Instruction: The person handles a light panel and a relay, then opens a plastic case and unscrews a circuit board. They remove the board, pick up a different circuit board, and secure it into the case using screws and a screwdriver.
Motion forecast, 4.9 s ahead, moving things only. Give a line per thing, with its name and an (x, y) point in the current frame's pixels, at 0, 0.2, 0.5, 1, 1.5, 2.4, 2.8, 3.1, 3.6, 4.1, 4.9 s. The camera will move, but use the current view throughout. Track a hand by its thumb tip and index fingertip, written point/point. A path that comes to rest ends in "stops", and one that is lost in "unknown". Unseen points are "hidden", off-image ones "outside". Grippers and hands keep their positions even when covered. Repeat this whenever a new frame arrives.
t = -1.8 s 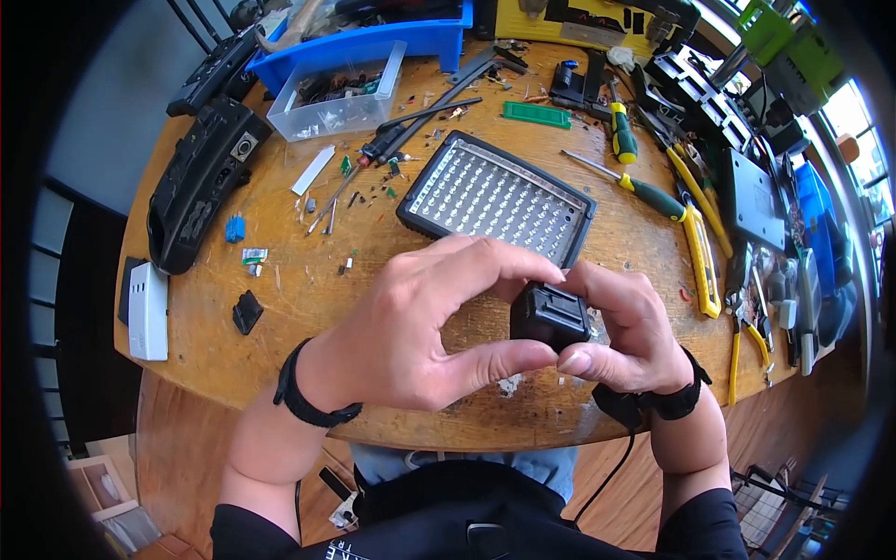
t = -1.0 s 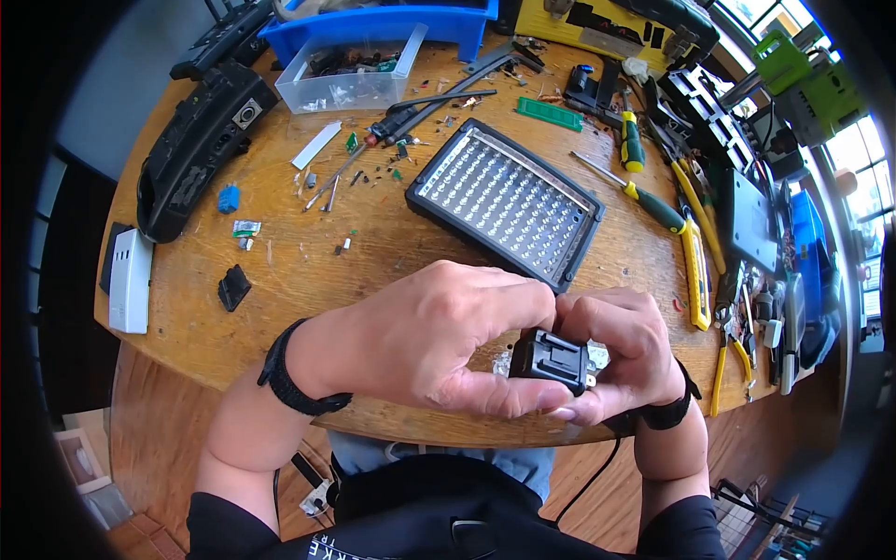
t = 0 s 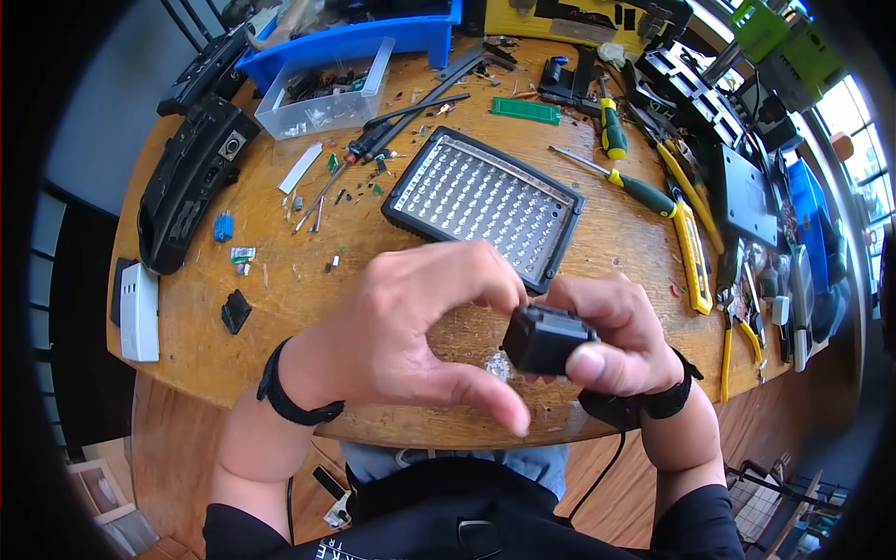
black cube relay: (546, 340) (541, 326) (530, 316) (530, 325) (525, 335) (525, 305) (526, 318) (525, 314) (528, 328) (538, 297) (525, 277)
left hand: (515, 428)/(512, 314) (527, 384)/(537, 287) (526, 374)/(509, 288) (530, 381)/(535, 283) (523, 396)/(518, 299) (527, 382)/(518, 268) (518, 406)/(520, 273) (527, 376)/(529, 284) (532, 388)/(528, 288) (513, 354)/(530, 256) (541, 323)/(519, 240)
right hand: (552, 370)/(546, 348) (558, 324)/(528, 343) (542, 383)/(536, 324) (541, 374)/(538, 333) (546, 382)/(545, 357) (573, 304)/(560, 343) (571, 329)/(558, 335) (570, 331)/(556, 333) (566, 339)/(562, 335) (595, 284)/(561, 334) (599, 287)/(553, 349)

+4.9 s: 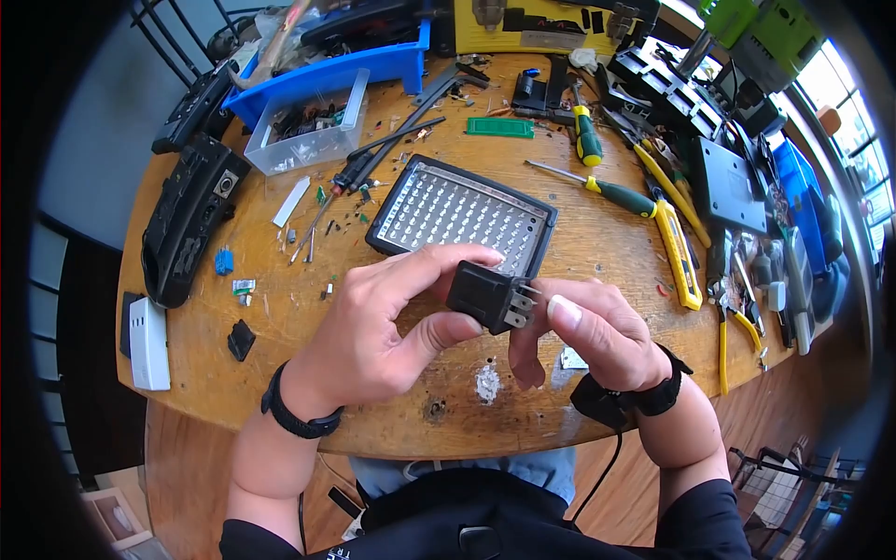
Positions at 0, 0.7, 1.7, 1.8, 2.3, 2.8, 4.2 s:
black cube relay: (486, 295) (486, 318) (484, 332) (484, 332) (578, 172) (541, 176) (505, 117)
left hand: (496, 337)/(483, 260) (496, 359)/(502, 269) (501, 379)/(489, 293) (500, 377)/(489, 295) (483, 322)/(475, 245) (470, 303)/(472, 253) (480, 344)/(488, 283)
right hand: (554, 299)/(523, 359) (529, 320)/(530, 354) (520, 340)/(534, 360) (520, 340)/(534, 360) (606, 173)/(589, 218) (573, 180)/(554, 207) (622, 159)/(577, 173)

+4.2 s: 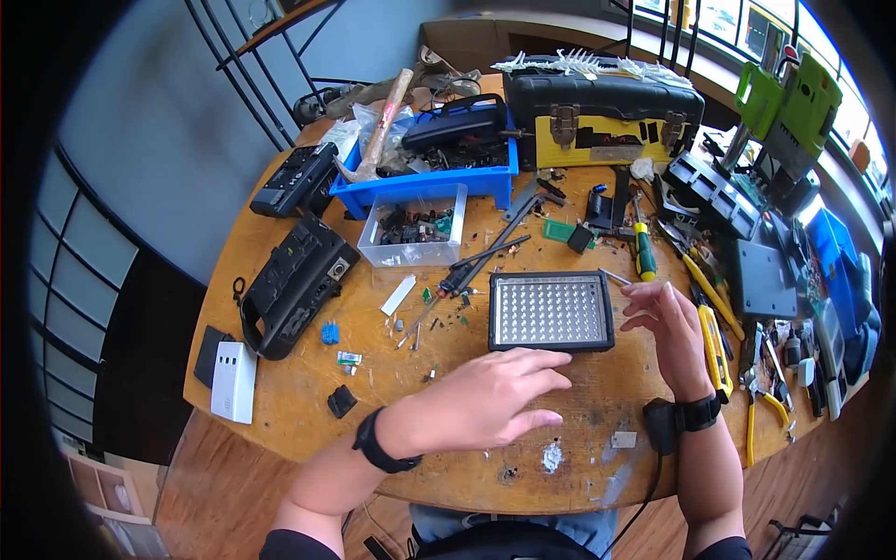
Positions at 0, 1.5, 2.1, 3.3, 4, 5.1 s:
small black plastic connector block with pins: hidden (381, 218) hidden (577, 407) (578, 408) (566, 409)
left hand: (556, 425)/(565, 383) (391, 263)/(395, 249) (380, 240)/(372, 234) (533, 410)/(567, 394) (547, 416)/(557, 388) (558, 447)/(552, 389)
right hand: (667, 287)/(634, 297) (678, 294)/(648, 320) (673, 298)/(641, 321) (583, 425)/(573, 382) (590, 436)/(579, 385) (576, 432)/(566, 387)

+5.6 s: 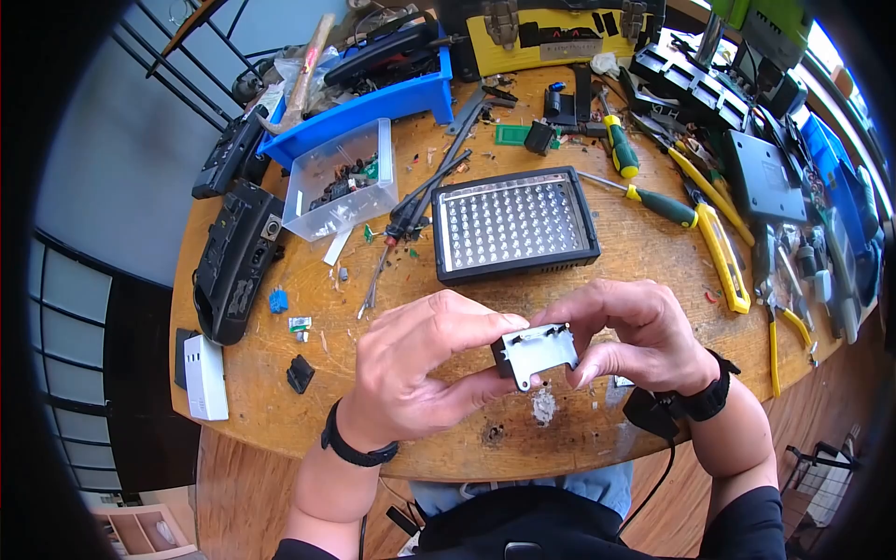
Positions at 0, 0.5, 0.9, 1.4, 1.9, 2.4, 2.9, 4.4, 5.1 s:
small black plastic connector block with pins: (535, 353) (546, 352) (542, 342) (543, 338) (545, 328) (543, 322) (544, 321) hidden hidden
left hand: (531, 389)/(508, 327) (532, 378)/(506, 334) (535, 375)/(498, 334) (535, 371)/(491, 342) (536, 378)/(492, 324) (529, 361)/(518, 297) (524, 351)/(522, 294) (319, 189)/(301, 168) (244, 329)/(198, 287)
right hand: (567, 387)/(540, 324) (579, 351)/(551, 336) (583, 363)/(554, 331) (563, 378)/(550, 329) (569, 362)/(561, 334) (575, 352)/(559, 337) (574, 347)/(562, 334) (600, 280)/(567, 303) (604, 277)/(567, 300)

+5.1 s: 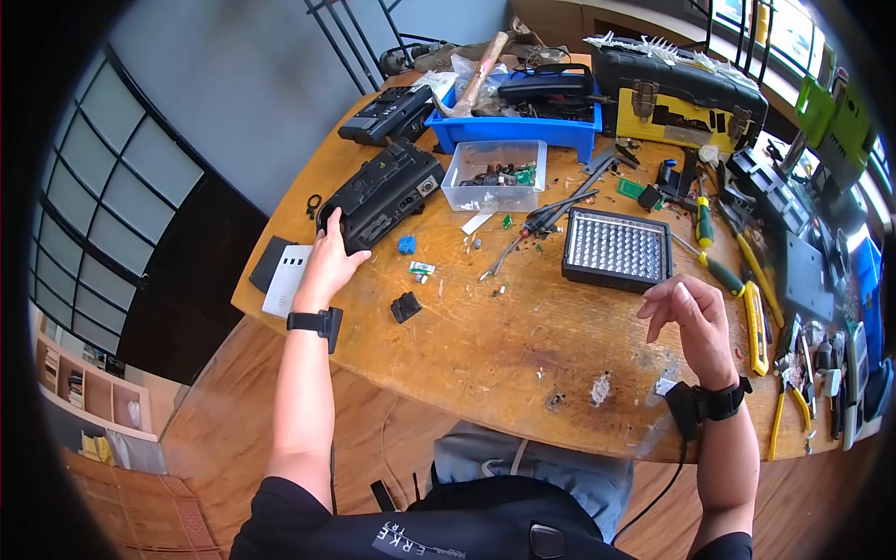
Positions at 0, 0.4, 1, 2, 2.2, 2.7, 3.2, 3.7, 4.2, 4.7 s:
large black battery charger with handle: (379, 195) (381, 195) (369, 149) (343, 173) (339, 178) (343, 177) (351, 179) stops
white plastic intercom case: (286, 280) (286, 280) (286, 280) (286, 280) (286, 280) (286, 280) (286, 280) (292, 282) (287, 272) (408, 229)
left hand: (362, 255)/(337, 204) (361, 258)/(352, 188) (339, 169)/(329, 97) (330, 210)/(329, 148) (327, 220)/(323, 170) (328, 234)/(315, 190) (346, 237)/(337, 189) (301, 264)/(274, 218) (299, 283)/(272, 233) (325, 217)/(439, 189)

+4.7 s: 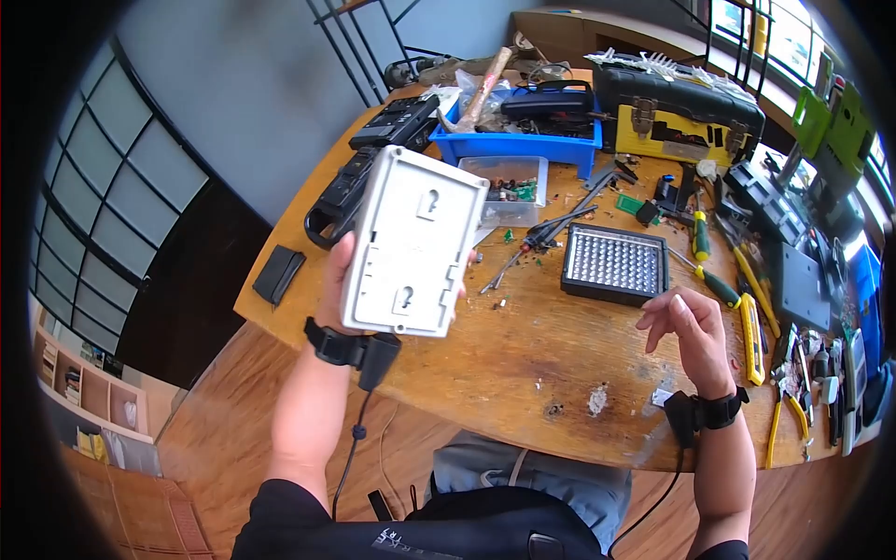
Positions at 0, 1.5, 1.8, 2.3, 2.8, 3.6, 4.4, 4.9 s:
LED light panel: (615, 263) (615, 263) (615, 263) (615, 265) (615, 265) (608, 242) (393, 178) (401, 193)
white plastic intercom case: (413, 242) (600, 359) (603, 351) stops
left hand: (334, 229)/(443, 204) (569, 387)/(651, 329) (579, 387)/(649, 325) (573, 267)/(543, 267) (579, 260)/(549, 270) (566, 236)/(552, 243) (378, 199)/(356, 184) (385, 211)/(366, 201)
right hand: (673, 298)/(648, 310) (700, 274)/(670, 291) (714, 264)/(681, 282) stops

